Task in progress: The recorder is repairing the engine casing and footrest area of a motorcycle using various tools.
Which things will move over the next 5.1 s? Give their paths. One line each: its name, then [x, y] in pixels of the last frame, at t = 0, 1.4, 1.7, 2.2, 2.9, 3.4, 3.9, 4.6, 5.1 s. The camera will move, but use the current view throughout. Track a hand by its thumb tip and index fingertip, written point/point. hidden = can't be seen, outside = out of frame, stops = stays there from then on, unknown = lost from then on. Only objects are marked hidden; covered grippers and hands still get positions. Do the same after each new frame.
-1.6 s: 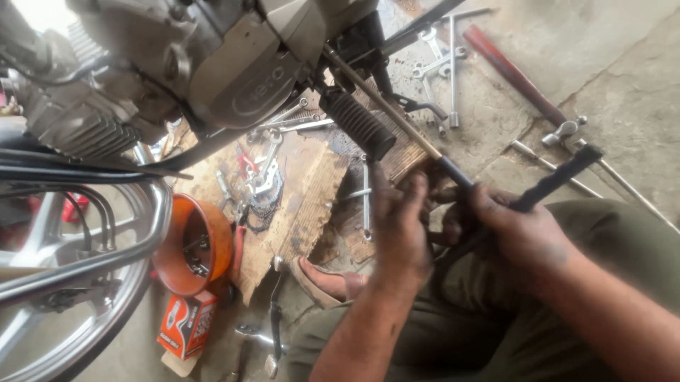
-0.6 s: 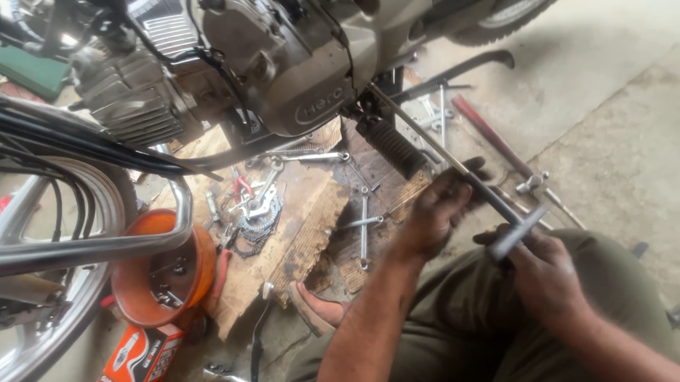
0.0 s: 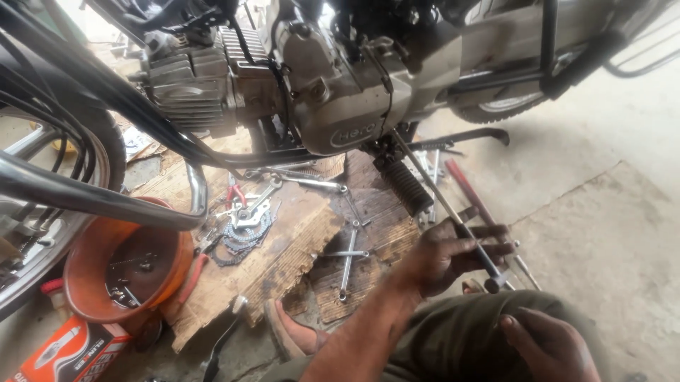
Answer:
left hand: [471, 229]/[478, 211] [479, 230]/[484, 219] [475, 229]/[485, 212] [477, 225]/[481, 216] [476, 227]/[480, 222] [474, 223]/[477, 217] [420, 127]/[372, 79] [406, 119]/[375, 50] [403, 115]/[375, 48]
right hand: [504, 322]/[504, 323] [511, 320]/[512, 323] [511, 322]/[513, 323] [520, 315]/[523, 315] [503, 292]/[528, 247] [475, 252]/[468, 242] [463, 261]/[460, 219] [460, 263]/[457, 234] [483, 272]/[478, 254]

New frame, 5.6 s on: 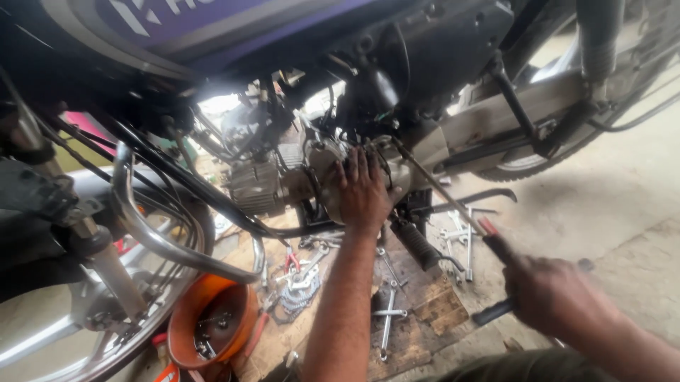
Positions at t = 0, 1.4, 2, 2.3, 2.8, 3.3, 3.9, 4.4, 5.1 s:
T-handle socket wrench with black grip: [470, 218] [459, 218] [458, 220] [459, 228] [459, 231] [452, 233] [449, 231] [446, 231] [437, 226]
left hand: [404, 190]/[371, 147] [402, 190]/[372, 148] [402, 190]/[371, 149] [403, 191]/[374, 147] [405, 191]/[376, 147] [398, 195]/[363, 153] [388, 192]/[360, 155] [387, 190]/[361, 154] [380, 187]/[354, 161]
right hand: [511, 279]/[510, 267] [495, 302]/[468, 264] [484, 279]/[486, 238] [479, 278]/[472, 240] [478, 275]/[470, 239] [464, 286]/[466, 248] [466, 275]/[470, 265] [460, 272]/[461, 251] [439, 289]/[442, 253]

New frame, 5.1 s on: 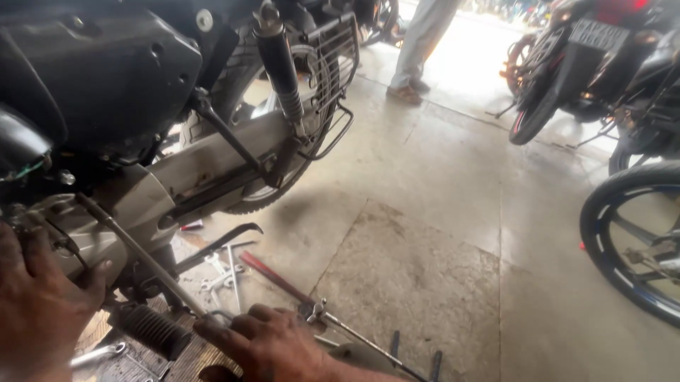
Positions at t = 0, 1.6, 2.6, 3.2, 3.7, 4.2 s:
T-handle socket wrench with black grip: [181, 295] [209, 308] hidden [230, 345] [208, 343] [207, 345]
left hand: [101, 263]/[31, 240] [94, 262]/[19, 229] [105, 276]/[38, 241] [98, 261]/[31, 221] [99, 268]/[35, 227] [97, 265]/[31, 222]
right hand: [204, 376]/[198, 325] [257, 348]/[248, 347] unknown

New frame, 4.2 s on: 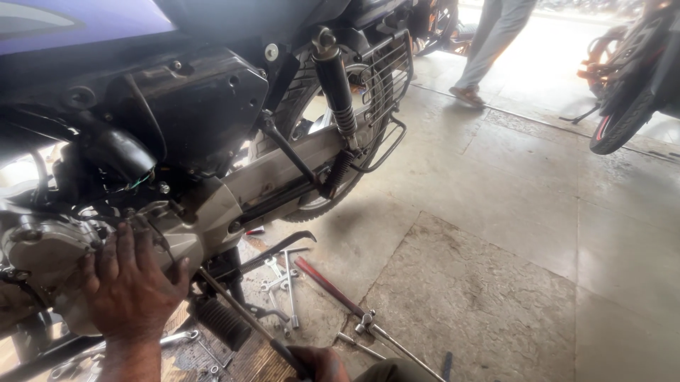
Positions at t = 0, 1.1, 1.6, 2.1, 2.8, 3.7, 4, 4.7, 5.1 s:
T-handle socket wrench with black grip: [266, 334] hidden [400, 338] stops
left hand: [182, 257]/[137, 219] [169, 300]/[132, 269] outside outside outside outside outside outside outside

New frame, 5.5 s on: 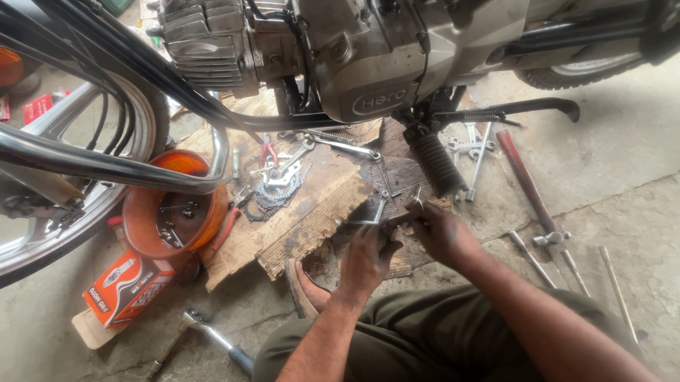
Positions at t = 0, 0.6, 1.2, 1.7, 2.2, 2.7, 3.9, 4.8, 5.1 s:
heel-toe gear shift lever: [397, 221] [467, 203] [399, 120] [396, 122] [395, 114] [407, 108] [427, 111] [418, 109] [420, 108]
left hand: [404, 244]/[390, 224] [377, 228]/[368, 201] [345, 153]/[342, 149] [340, 152]/[341, 151] [337, 145]/[342, 146] [326, 141]/[337, 135] [399, 129]/[394, 111] [400, 139]/[409, 123] [406, 134]/[411, 118]
right hand: [415, 223]/[411, 218] [484, 199]/[478, 193] [463, 100]/[456, 108] [454, 106]/[452, 107] [444, 107]/[443, 108] [445, 106]/[447, 107] [442, 128]/[448, 119] [441, 123]/[437, 121] [446, 115]/[440, 120]

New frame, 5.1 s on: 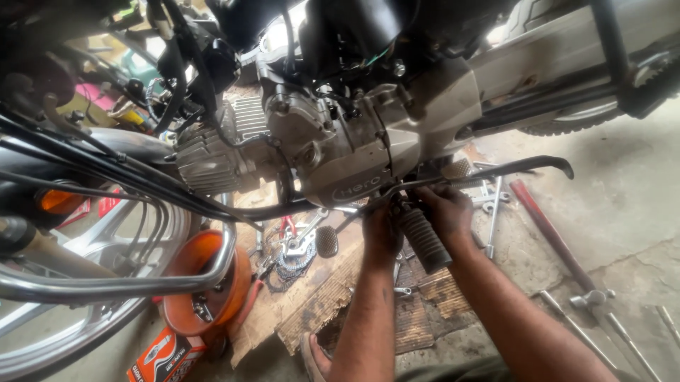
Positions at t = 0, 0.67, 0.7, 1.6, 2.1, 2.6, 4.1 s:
right hand: [423, 189]/[421, 191] [407, 190]/[408, 187] [407, 191]/[408, 187] [416, 196]/[407, 195] [412, 200]/[398, 200] [413, 202]/[405, 196] [414, 202]/[402, 201]

